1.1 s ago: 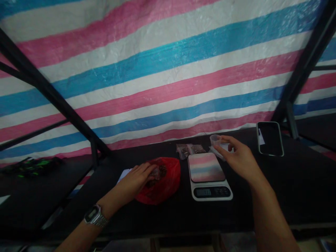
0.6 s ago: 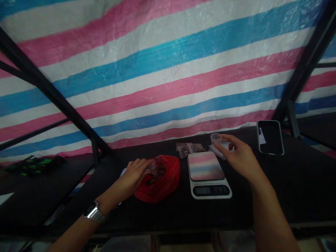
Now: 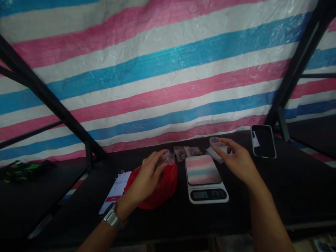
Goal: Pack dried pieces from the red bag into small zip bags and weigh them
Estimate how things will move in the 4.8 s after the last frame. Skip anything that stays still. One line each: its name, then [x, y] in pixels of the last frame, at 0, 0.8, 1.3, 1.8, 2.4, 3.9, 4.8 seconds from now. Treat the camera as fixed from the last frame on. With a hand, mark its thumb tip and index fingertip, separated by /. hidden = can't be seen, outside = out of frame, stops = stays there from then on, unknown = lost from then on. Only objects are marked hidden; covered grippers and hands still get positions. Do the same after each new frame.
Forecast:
small zip bag of dried pieces: [166, 159] [196, 170] [198, 166] [200, 165] [147, 175] [190, 154] [201, 168]
small clear plastic cup: [215, 143] [220, 140] [213, 141] [211, 141] [201, 143] [204, 147] [224, 139]
left hand: [164, 161]/[168, 150] [193, 164]/[190, 154] [203, 169]/[196, 158] [206, 168]/[200, 163] [147, 175]/[148, 173] [191, 160]/[191, 147] [204, 168]/[200, 153]
right hand: [214, 147]/[215, 140] [218, 142]/[220, 137] [210, 143]/[213, 137] [209, 143]/[211, 138] [199, 147]/[201, 140] [207, 151]/[203, 142] [227, 142]/[221, 131]

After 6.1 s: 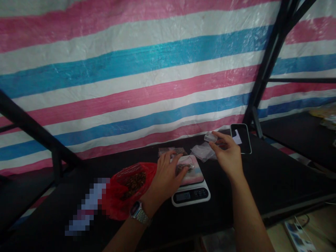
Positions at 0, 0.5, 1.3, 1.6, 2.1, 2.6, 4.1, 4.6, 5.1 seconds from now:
small zip bag of dried pieces: [185, 167] [181, 171] [122, 181] [129, 184] [120, 173] [110, 192] [104, 191] [95, 178] [177, 164]
small clear plastic cup: [211, 137] [203, 136] [199, 137] [195, 137] [198, 138] [145, 169] [124, 177] [134, 170] [197, 143]
left hand: [184, 167]/[183, 155] [176, 167]/[178, 162] [119, 185]/[125, 177] [127, 184]/[133, 179] [123, 169]/[133, 164] [118, 194]/[122, 184] [123, 188]/[125, 175] [115, 173]/[113, 161] [186, 167]/[183, 156]
right hand: [210, 142]/[211, 132] [203, 140]/[204, 131] [197, 141]/[199, 131] [194, 141]/[196, 132] [195, 142]/[198, 133] [152, 171]/[141, 167] [129, 177]/[117, 175] [138, 172]/[133, 166] [195, 145]/[197, 141]

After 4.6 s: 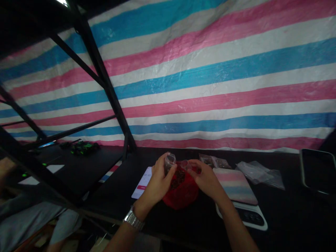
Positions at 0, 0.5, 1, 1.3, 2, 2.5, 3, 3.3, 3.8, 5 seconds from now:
small zip bag of dried pieces: [169, 163] [233, 174] [236, 179] [236, 179] [236, 179] [236, 179] [203, 162] [180, 175] [176, 172] [235, 181]
small clear plastic cup: [185, 166] [254, 159] [233, 154] [183, 175] [195, 172] [256, 154] [246, 152] [228, 152] [222, 154] [260, 154]
left hand: [173, 164]/[170, 154] [235, 180]/[230, 167] [171, 183]/[167, 174] [168, 177]/[167, 174] [162, 188]/[167, 181] [233, 185]/[231, 170] [197, 165]/[199, 156] [174, 176]/[181, 174] [171, 173]/[177, 168] [220, 176]/[220, 162]
right hand: [189, 169]/[185, 162] [253, 160]/[252, 157] [234, 159]/[232, 154] [185, 179]/[181, 175] [198, 178]/[193, 174] [258, 158]/[253, 151] [247, 155]/[244, 150] [230, 156]/[227, 150] [223, 157]/[220, 151] [260, 157]/[257, 152]

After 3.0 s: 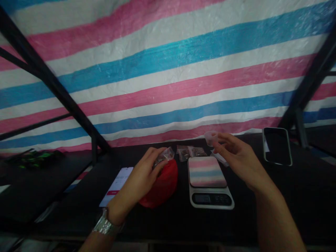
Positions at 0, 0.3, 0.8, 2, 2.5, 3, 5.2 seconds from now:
small zip bag of dried pieces: [164, 157] [147, 174] [143, 172] [200, 170] [205, 166] [207, 168] hidden
small clear plastic cup: [211, 139] [194, 141] [188, 144] [223, 138] [214, 135] [216, 138] [218, 141]
left hand: [166, 159]/[169, 150] [146, 175]/[155, 170] [143, 172]/[150, 165] [191, 167]/[191, 152] [208, 170]/[201, 157] [210, 169]/[204, 159] unknown
right hand: [210, 141]/[210, 136] [194, 145]/[194, 138] [188, 147]/[188, 141] [221, 142]/[222, 136] [214, 141]/[214, 135] [214, 141]/[214, 135] [216, 144]/[219, 139]

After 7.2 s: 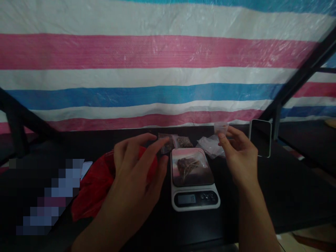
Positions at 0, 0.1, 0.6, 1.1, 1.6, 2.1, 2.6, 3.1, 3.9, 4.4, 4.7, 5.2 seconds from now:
small zip bag of dried pieces: [189, 167] [189, 167] [189, 167] [192, 164] [194, 162] [191, 166] [195, 162] [140, 145] [118, 166] [121, 167] [120, 166] [100, 155]
small clear plastic cup: [220, 130] [218, 130] [221, 127] [226, 127] [232, 128] [230, 128] [222, 130] [163, 147] [137, 166] [133, 167] [132, 168] [130, 167]
left hand: [162, 158]/[169, 142] [156, 156]/[166, 141] [160, 155]/[172, 146] [190, 161]/[191, 146] [195, 166]/[195, 150] [180, 149]/[186, 143] [191, 166]/[193, 155] [128, 150]/[140, 136] [101, 178]/[117, 164] [102, 174]/[116, 165] [100, 172]/[117, 161] [92, 159]/[101, 148]
right hand: [217, 133]/[222, 127] [214, 133]/[219, 128] [217, 132]/[222, 125] [223, 130]/[226, 124] [228, 132]/[233, 125] [226, 131]/[230, 125] [219, 135]/[223, 127] [166, 154]/[163, 143] [135, 171]/[128, 164] stops

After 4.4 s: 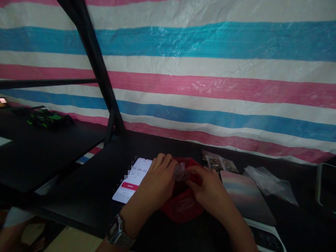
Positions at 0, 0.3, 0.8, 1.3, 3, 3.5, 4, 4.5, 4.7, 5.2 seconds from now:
small zip bag of dried pieces: [178, 172] [176, 171] [170, 158] [213, 169] [240, 196] [240, 196] [243, 193] [232, 192] [230, 196] [230, 200]
left hand: [170, 174]/[178, 169] [167, 172]/[177, 166] [170, 160]/[175, 153] [215, 180]/[211, 159] unknown
right hand: [190, 181]/[184, 173] [191, 181]/[184, 173] [192, 181]/[186, 172] [225, 176]/[219, 170] [276, 173]/[267, 174] [265, 181]/[258, 186] [262, 181]/[259, 188] [245, 177]/[241, 171] [244, 181]/[242, 172] [242, 185]/[245, 188]

